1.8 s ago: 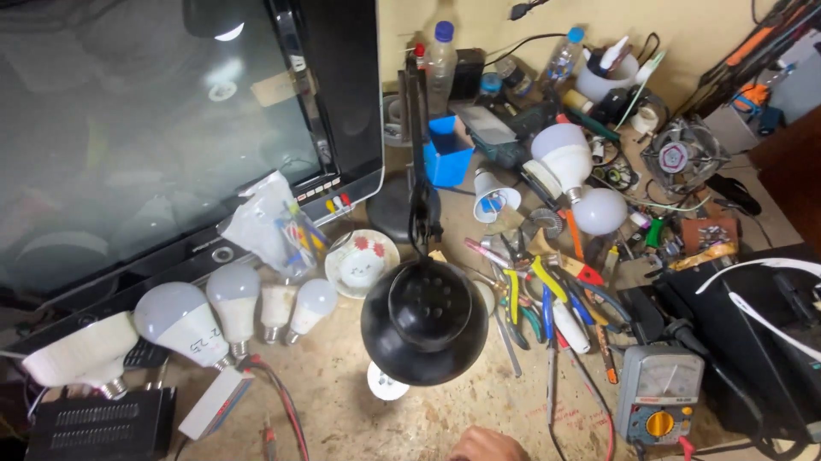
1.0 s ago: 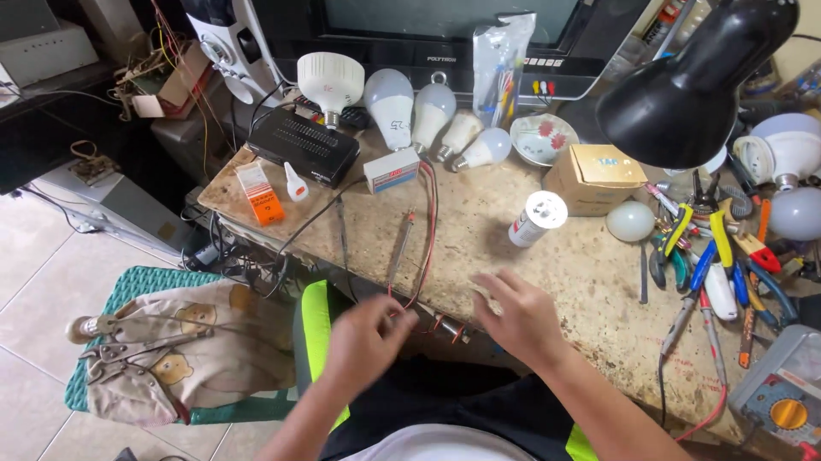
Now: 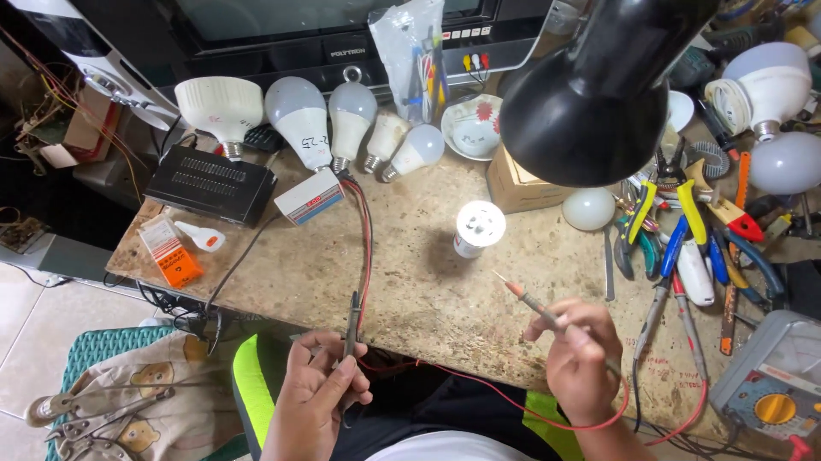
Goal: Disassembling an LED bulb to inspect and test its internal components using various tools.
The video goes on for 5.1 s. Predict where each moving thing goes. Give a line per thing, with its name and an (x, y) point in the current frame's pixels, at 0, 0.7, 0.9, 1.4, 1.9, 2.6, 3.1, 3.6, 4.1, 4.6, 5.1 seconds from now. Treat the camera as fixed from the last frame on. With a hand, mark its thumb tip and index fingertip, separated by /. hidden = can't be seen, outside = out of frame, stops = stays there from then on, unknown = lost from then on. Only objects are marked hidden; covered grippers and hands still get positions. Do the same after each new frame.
black-lead test probe: (350, 336) (421, 257) (416, 252) (422, 255) (426, 256) stops
red-lead test probe: (549, 316) (585, 231) (583, 223) (575, 240) (578, 254) (572, 254) stops
left hand: (349, 362)/(344, 346) (427, 273)/(431, 238) (416, 263)/(430, 240) (442, 252)/(441, 241) (451, 252)/(454, 245) stops
right hand: (569, 332)/(559, 326) (559, 228)/(553, 217) (556, 215)/(551, 208) (535, 225)/(537, 222) (530, 240)/(531, 240) (524, 239)/(523, 239) (522, 240)/(523, 238) stops

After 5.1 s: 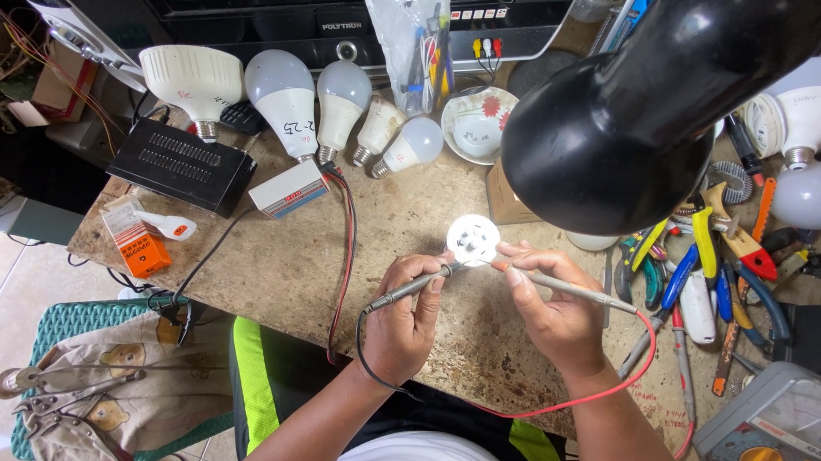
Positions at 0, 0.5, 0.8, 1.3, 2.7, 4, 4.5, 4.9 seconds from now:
red-lead test probe: (564, 286) (562, 286) (563, 286) (562, 286) (575, 278) (545, 312) (522, 306) (522, 306)
left hand: (436, 281)/(441, 270) (437, 280)/(440, 269) (436, 279)/(440, 269) (436, 279)/(440, 268) (442, 278)/(439, 263) (394, 268)/(410, 254) (378, 286)/(412, 251) (381, 290)/(412, 259)
right hand: (511, 274)/(515, 268) (510, 274)/(511, 268) (510, 273)/(512, 268) (510, 274)/(512, 268) (517, 267)/(517, 266) (527, 284)/(517, 277) (594, 306)/(589, 286) (749, 258)/(752, 239)

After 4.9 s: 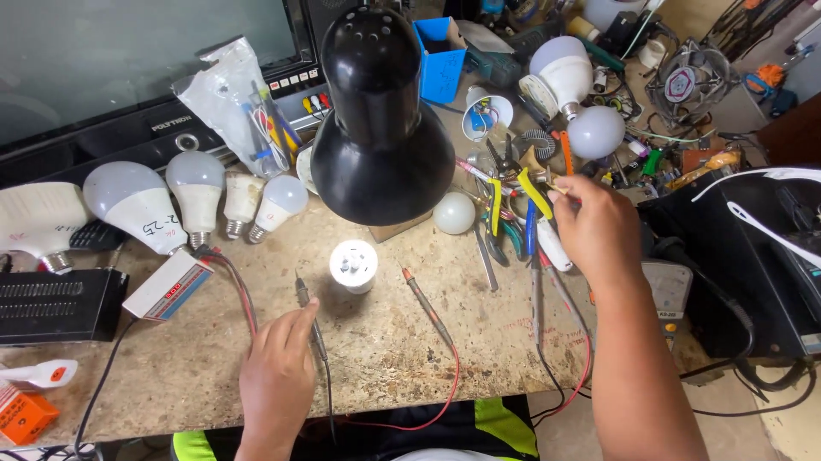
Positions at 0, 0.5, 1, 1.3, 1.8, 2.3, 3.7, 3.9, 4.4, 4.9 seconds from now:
black-lead test probe: (310, 320) (293, 292) stops
white marker with red end: (481, 175) (498, 193) (521, 216) (460, 406) (447, 353) (432, 275) (407, 271) stops
pink translucent marker cap: (463, 164) (481, 162) (506, 160) (387, 395) (375, 370) (306, 284) (305, 277) (304, 277) (305, 276) (306, 283)
left hand: (295, 346)/(312, 305) (307, 344)/(307, 317) (321, 356)/(308, 334) (389, 392)/(389, 365) (388, 373)/(381, 366) (377, 305)/(317, 266) (366, 287)/(319, 285) (366, 287)/(319, 286) (367, 287)/(319, 285) (363, 291)/(321, 292)
right hand: (555, 198)/(552, 184) (434, 164)/(442, 117) (518, 180)/(522, 173) (429, 379)/(414, 383) (414, 376)/(401, 356) (396, 282)/(395, 268) (370, 275)/(374, 273) stops

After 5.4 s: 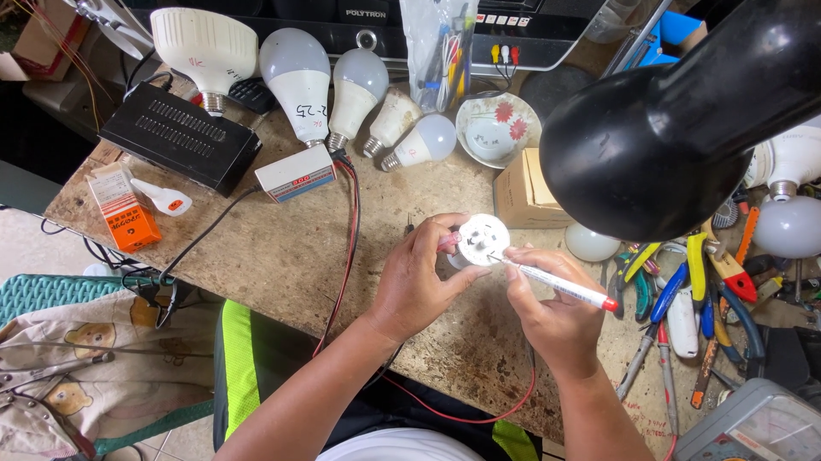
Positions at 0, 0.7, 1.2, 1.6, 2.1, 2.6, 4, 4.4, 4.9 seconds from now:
black-lead test probe: (409, 227) (409, 227) (409, 227) (409, 227) (412, 275) (405, 291) (414, 276) stops
red-lead test probe: (525, 304) (525, 304) (525, 304) (525, 304) (520, 321) (604, 336) (579, 295) stops
white marker with red end: (558, 282) (575, 300) (513, 324) (561, 325) (596, 283) stops
pink translucent marker cap: (448, 239) (451, 266) (457, 307) (494, 331) (607, 269) stops
left hand: (487, 270)/(449, 255) (484, 283)/(443, 268) (457, 296)/(441, 302) (462, 335)/(452, 318) (414, 275)/(420, 280) (387, 287)/(414, 287) (450, 269)/(449, 265) stops
right hand: (508, 265)/(513, 262) (515, 285)/(515, 277) (462, 326)/(464, 306) (529, 343)/(514, 341) (539, 331)/(518, 313) (593, 318)/(611, 300) (526, 274)/(521, 274) stops

